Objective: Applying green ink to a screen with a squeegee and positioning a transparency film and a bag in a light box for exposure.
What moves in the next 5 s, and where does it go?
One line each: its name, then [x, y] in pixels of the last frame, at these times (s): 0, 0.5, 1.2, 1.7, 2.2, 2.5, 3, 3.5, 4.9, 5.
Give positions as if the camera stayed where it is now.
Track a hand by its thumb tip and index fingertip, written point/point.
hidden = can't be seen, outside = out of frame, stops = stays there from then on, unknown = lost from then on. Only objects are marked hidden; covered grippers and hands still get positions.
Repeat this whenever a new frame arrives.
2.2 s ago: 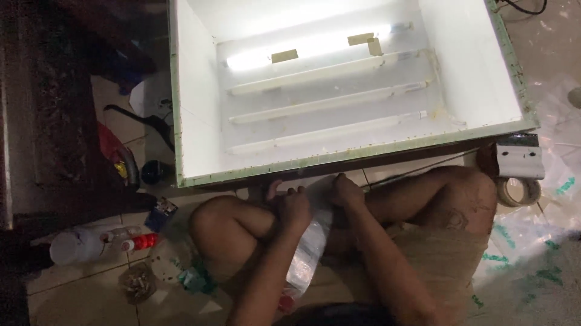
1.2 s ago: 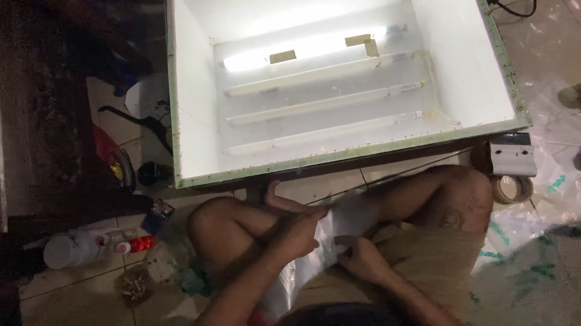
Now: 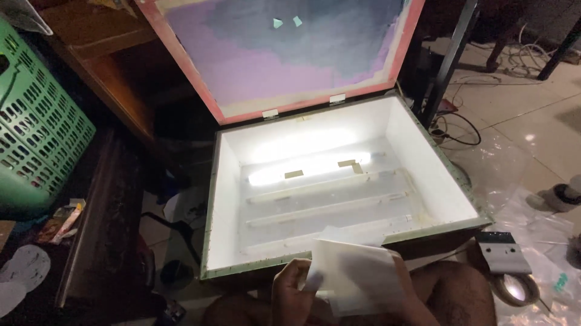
stack of translucent plastic bags: [354, 276] [346, 279] [344, 276] [340, 274] [343, 271] [340, 278] [347, 282] [348, 289] [343, 263] [352, 268]
single translucent plastic bag: hidden hidden hidden hidden hidden hidden hidden hidden [402, 255] [416, 253]
left hand: [322, 278]/[320, 271] [332, 276]/[327, 257] [338, 279]/[337, 273] [333, 263]/[330, 259] [331, 259]/[327, 255] [331, 266]/[315, 249] [336, 287]/[324, 267] [337, 285]/[330, 266] [340, 295]/[337, 290] outside/[347, 320]
right hand: [354, 272]/[356, 264] [350, 254]/[348, 231] [349, 252]/[351, 231] [346, 251]/[345, 240] [362, 257]/[348, 246] [361, 271]/[342, 255] [369, 252]/[378, 248] [373, 255]/[371, 249] [420, 256]/[414, 246] [431, 254]/[426, 242]

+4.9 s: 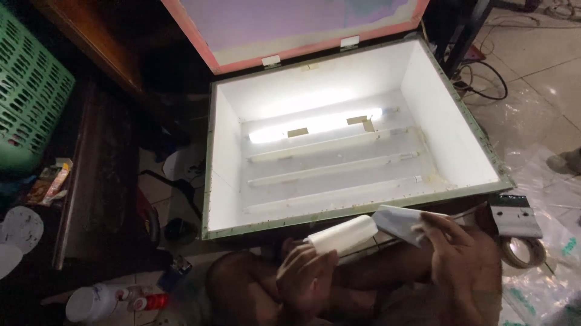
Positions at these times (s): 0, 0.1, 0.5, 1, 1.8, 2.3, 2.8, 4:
stack of translucent plastic bags: [343, 237] [353, 239] [335, 262] stops
single translucent plastic bag: [407, 225] [423, 223] [368, 190] [342, 217] [326, 205] [359, 207] [354, 213] [358, 224]
left hand: [339, 266]/[335, 262] [347, 297]/[345, 289] [351, 284]/[353, 256] [316, 217]/[305, 199] [328, 228]/[335, 205] [324, 263]/[318, 250] [348, 250]/[349, 244] [338, 231]/[340, 221]
right hand: [426, 226]/[420, 216] [439, 226]/[434, 212] [383, 199]/[377, 189] [358, 211]/[343, 186] [334, 207]/[336, 200] [356, 204]/[352, 195] [359, 170]/[358, 167] [378, 232]/[387, 207]

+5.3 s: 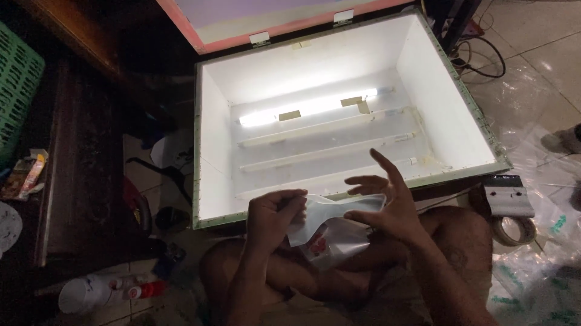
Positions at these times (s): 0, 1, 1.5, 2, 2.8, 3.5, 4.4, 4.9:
single translucent plastic bag: [334, 214] [290, 216] [320, 220] [365, 254] [357, 234] [374, 227] [373, 222] [375, 217]
left hand: [302, 200]/[303, 196] [282, 198]/[282, 193] [310, 230]/[300, 182] [329, 265]/[331, 262] [360, 226]/[349, 194] [338, 255]/[321, 205] [350, 238]/[328, 181] [338, 222]/[323, 182]
right hand: [348, 221]/[377, 150] [374, 235]/[367, 214] [344, 225]/[342, 220] [392, 248]/[393, 261] [372, 236]/[377, 234] [393, 217]/[389, 215] [381, 218]/[385, 216] [387, 215]/[394, 215]

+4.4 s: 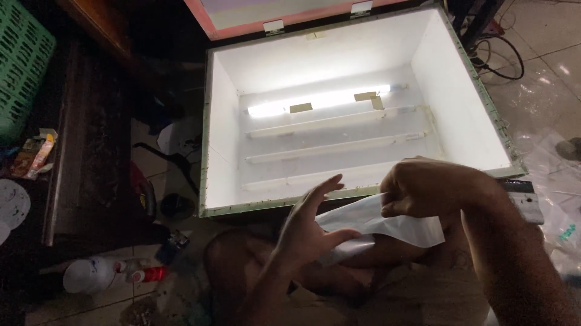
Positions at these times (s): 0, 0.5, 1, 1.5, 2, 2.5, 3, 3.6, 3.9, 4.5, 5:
single translucent plastic bag: [381, 222] [383, 217] [379, 218] [385, 218] [376, 233] [381, 223] [331, 194] [341, 174] [339, 168] [335, 162] [336, 145]
left hand: [357, 237]/[337, 178] [345, 220]/[330, 179] [341, 225]/[334, 190] [299, 227]/[288, 202] [359, 242]/[351, 198] [310, 254]/[301, 242] [298, 197]/[302, 185] [334, 199]/[316, 168] [345, 185]/[330, 161] [333, 176]/[313, 151] [329, 152]/[311, 128]
right hand: [390, 218]/[394, 216] [395, 215]/[403, 216] [393, 216]/[399, 216] [401, 216]/[411, 216] [372, 227]/[380, 229] [394, 221]/[396, 222] [367, 192]/[360, 189] [390, 181]/[376, 161] [348, 185]/[350, 169] [345, 176]/[352, 158] [365, 141]/[367, 134]

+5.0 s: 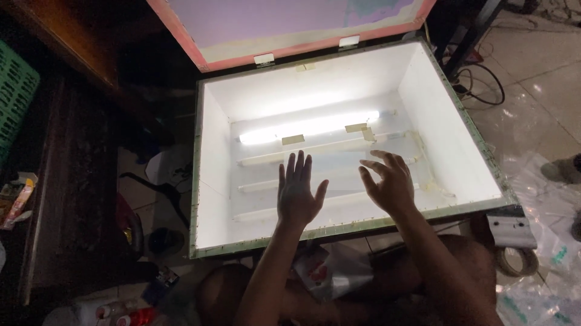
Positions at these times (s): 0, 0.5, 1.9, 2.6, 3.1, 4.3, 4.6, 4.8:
single translucent plastic bag: [334, 174] [333, 159] stops
left hand: [327, 182]/[308, 158] [328, 169]/[307, 151] [326, 170]/[303, 152] [327, 172]/[303, 152] [322, 170]/[303, 153] [323, 163]/[300, 145] stops
right hand: [363, 170]/[364, 162] [362, 156]/[365, 146] [363, 157]/[368, 147] [363, 157]/[368, 152] stops

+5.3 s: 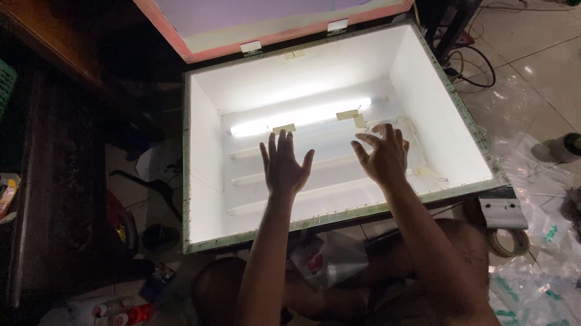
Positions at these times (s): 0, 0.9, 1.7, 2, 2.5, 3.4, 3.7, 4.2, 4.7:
hinged wooden screen-printing frame: [276, 17] [276, 17] [276, 17] [276, 17] [276, 17] [276, 17] outside outside [331, 112]
left hand: [313, 152]/[290, 136] [311, 150]/[289, 136] [311, 152]/[290, 138] [308, 150]/[284, 133] [281, 158]/[270, 139] [315, 166]/[307, 160] [317, 171]/[308, 175] [316, 170]/[307, 173] [337, 211]/[325, 208]
right hand: [356, 144]/[359, 138] [355, 144]/[362, 136] [356, 144]/[362, 137] [356, 144]/[365, 131] [358, 146]/[365, 137] [346, 118]/[354, 102] outside outside [375, 158]/[372, 158]

